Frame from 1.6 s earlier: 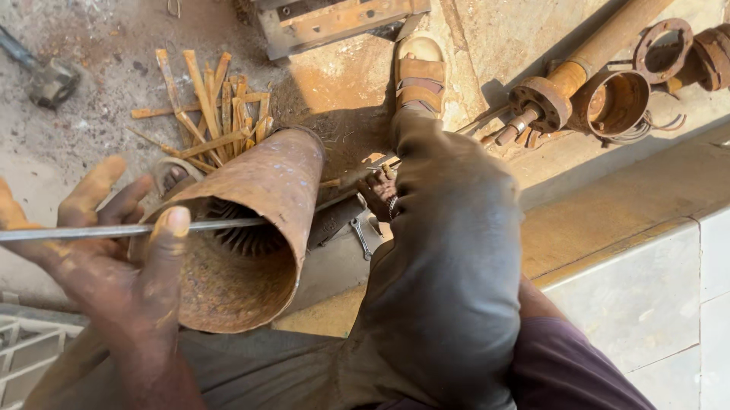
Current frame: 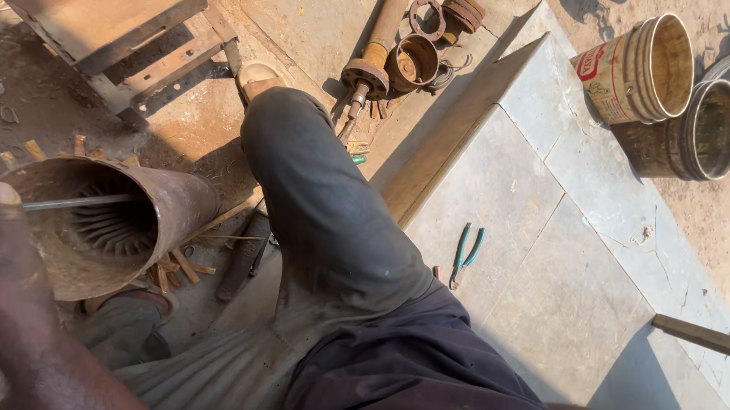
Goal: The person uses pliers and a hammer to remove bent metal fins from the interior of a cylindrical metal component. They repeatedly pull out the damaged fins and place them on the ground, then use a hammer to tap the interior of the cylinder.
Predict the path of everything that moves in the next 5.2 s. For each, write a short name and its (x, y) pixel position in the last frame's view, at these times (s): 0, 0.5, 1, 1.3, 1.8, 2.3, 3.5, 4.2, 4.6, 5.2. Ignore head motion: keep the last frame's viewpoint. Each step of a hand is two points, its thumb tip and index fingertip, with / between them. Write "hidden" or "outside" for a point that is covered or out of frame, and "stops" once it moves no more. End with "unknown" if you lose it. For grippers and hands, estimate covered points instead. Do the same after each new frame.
rusty cylindrical motor housing: (108, 222) (103, 226) (97, 230) (102, 231) (98, 259) (95, 278) (115, 209) (104, 227) (101, 255) (79, 304)
long steel screwdriver: (74, 203) (62, 210) (50, 217) (30, 230) (3, 287) outside outside outside outside outside
metal pliers and thin hand tools: hidden hidden hidden hidden hidden (324, 174) hidden hidden (312, 161) (312, 167)
right hand: (485, 355)/(498, 350) (446, 359)/(453, 338) (432, 342)/(430, 319) (387, 216)/(382, 204) (340, 211)/(304, 175) (337, 220)/(306, 187) (474, 327)/(476, 307) (428, 248)/(426, 244) (341, 178)/(328, 157) (329, 186)/(327, 183)

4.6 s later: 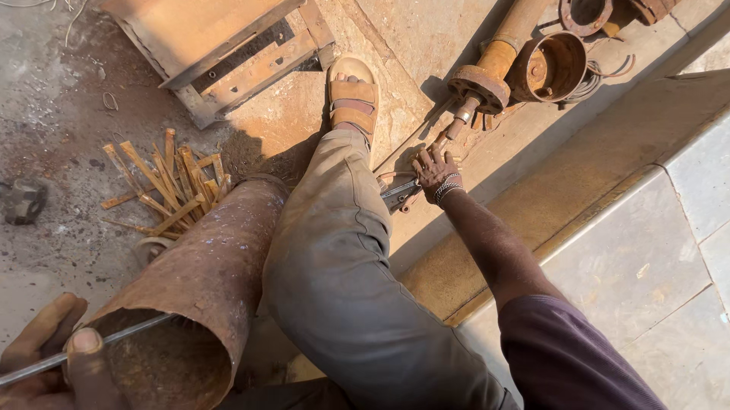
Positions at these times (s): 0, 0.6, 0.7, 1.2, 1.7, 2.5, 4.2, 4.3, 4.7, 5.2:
rusty cylindrical motor housing: (188, 296) (170, 310) (169, 310) (171, 301) (183, 308) (172, 327) hidden (146, 292) (145, 308) (166, 306)
long steel screwdriver: (80, 351) (75, 395) (72, 394) (75, 379) (71, 302) (60, 336) hidden hidden (30, 358) (18, 352)
metal pliers and thin hand tools: (399, 188) (398, 203) (396, 204) (411, 233) (392, 221) (358, 199) stops
left hand: (95, 327)/(55, 312) (61, 374)/(37, 348) (57, 376)/(36, 348) (68, 351)/(51, 335) (109, 305)/outside (118, 307)/outside unknown
right hand: (424, 188)/(414, 161) (408, 192)/(407, 186) (404, 197)/(397, 188) (436, 241)/(427, 233) (559, 395)/(545, 358) (434, 232)/(430, 204) (330, 280)/(334, 256) (336, 279)/(337, 260) (357, 280)/(356, 272) (361, 271)/(352, 261)

